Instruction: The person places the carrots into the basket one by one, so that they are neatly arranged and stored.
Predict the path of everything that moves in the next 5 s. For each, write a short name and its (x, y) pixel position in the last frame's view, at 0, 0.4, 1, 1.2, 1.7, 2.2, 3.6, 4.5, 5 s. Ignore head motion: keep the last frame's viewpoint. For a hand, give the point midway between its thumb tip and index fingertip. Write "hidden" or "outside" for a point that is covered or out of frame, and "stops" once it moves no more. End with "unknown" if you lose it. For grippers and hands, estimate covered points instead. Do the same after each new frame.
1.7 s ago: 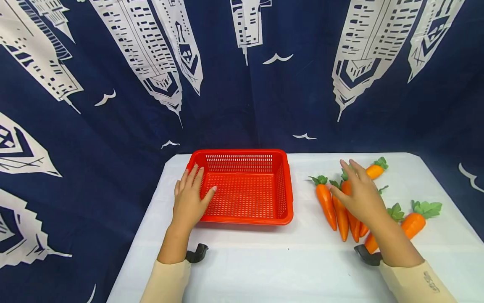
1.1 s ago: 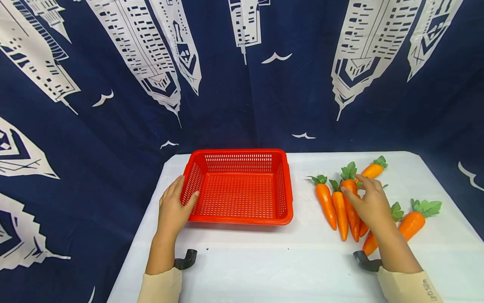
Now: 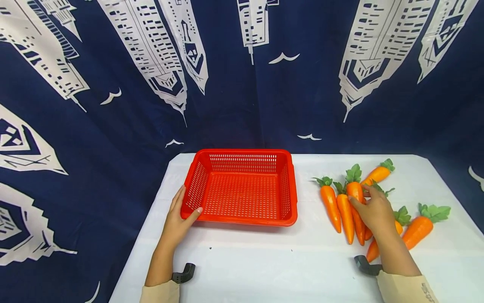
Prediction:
red plastic basket: (241, 189) (241, 189) (246, 192) (247, 194) (251, 198) (255, 202) (262, 208) stops
orange toy carrot: (356, 201) (359, 198) (358, 188) (354, 184) (337, 178) (310, 175) (242, 187) (248, 206) (247, 209)
left hand: (198, 196) (200, 198) (203, 203) (204, 205) unknown
right hand: (362, 191) (365, 188) (365, 177) (359, 172) (341, 164) (315, 160) (246, 175) (251, 194) (253, 196)

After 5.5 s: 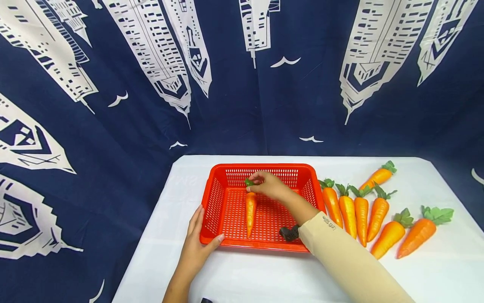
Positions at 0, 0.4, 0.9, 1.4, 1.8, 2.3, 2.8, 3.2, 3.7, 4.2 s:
right hand: (253, 185) (266, 171) (297, 154) (322, 157) (331, 170) (334, 179) (333, 187) (333, 191) (334, 192) (336, 188)

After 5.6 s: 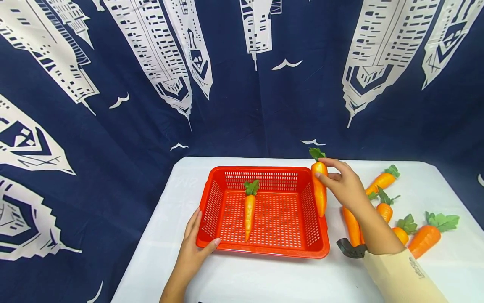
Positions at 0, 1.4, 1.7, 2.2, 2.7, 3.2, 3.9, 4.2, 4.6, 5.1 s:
orange toy carrot: (320, 185) (271, 190) (267, 198) (265, 207) (264, 214) stops
right hand: (322, 166) (273, 177) (270, 184) (269, 195) (268, 203) (268, 201) (274, 180) (282, 174) (299, 170) (323, 170)

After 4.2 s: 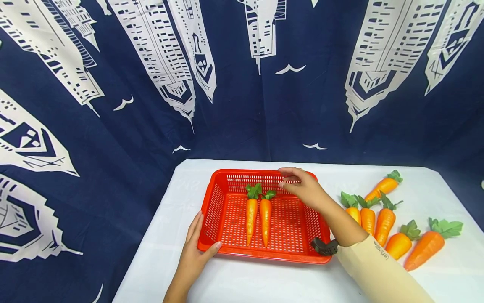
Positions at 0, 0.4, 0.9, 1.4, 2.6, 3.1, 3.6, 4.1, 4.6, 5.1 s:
yellow-orange toy carrot: (354, 216) (354, 216) (354, 216) (354, 216) (354, 216) (360, 224) (354, 223) (350, 216) (347, 200) (336, 187)
orange toy carrot: (368, 222) (368, 222) (368, 222) (368, 222) (368, 222) (378, 220) stops
right hand: (284, 178) (301, 174) (326, 174) (341, 186) (359, 207) (356, 213) (356, 216) (354, 207) (350, 192) (337, 178)

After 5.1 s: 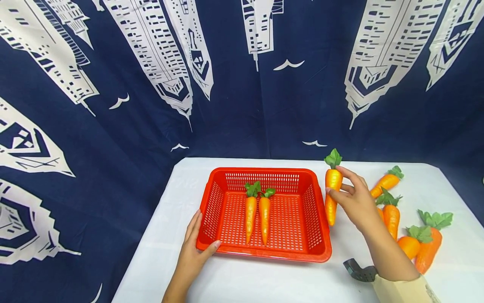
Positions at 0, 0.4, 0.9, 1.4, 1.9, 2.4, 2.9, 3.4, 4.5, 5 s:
yellow-orange toy carrot: (332, 193) (319, 186) (301, 179) (288, 179) (282, 189) (277, 200) (275, 208) (276, 216) stops
right hand: (337, 176) (324, 170) (304, 163) (290, 166) (284, 174) (278, 185) (277, 196) (279, 205) (283, 183) (295, 174)

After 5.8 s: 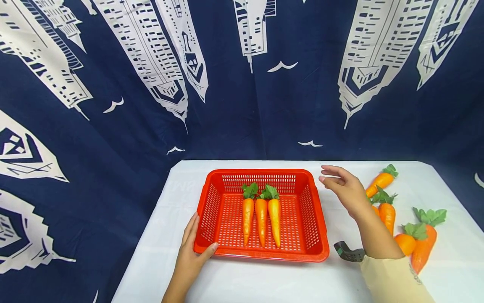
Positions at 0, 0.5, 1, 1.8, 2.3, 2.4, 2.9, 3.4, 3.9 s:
orange toy carrot: (376, 213) (376, 213) (376, 213) (371, 227) (363, 226) (363, 227) (356, 219) (354, 208) (346, 196)
right hand: (327, 172) (351, 185) (373, 193) (367, 206) (364, 211) (363, 211) (363, 204) (360, 192) (351, 179)

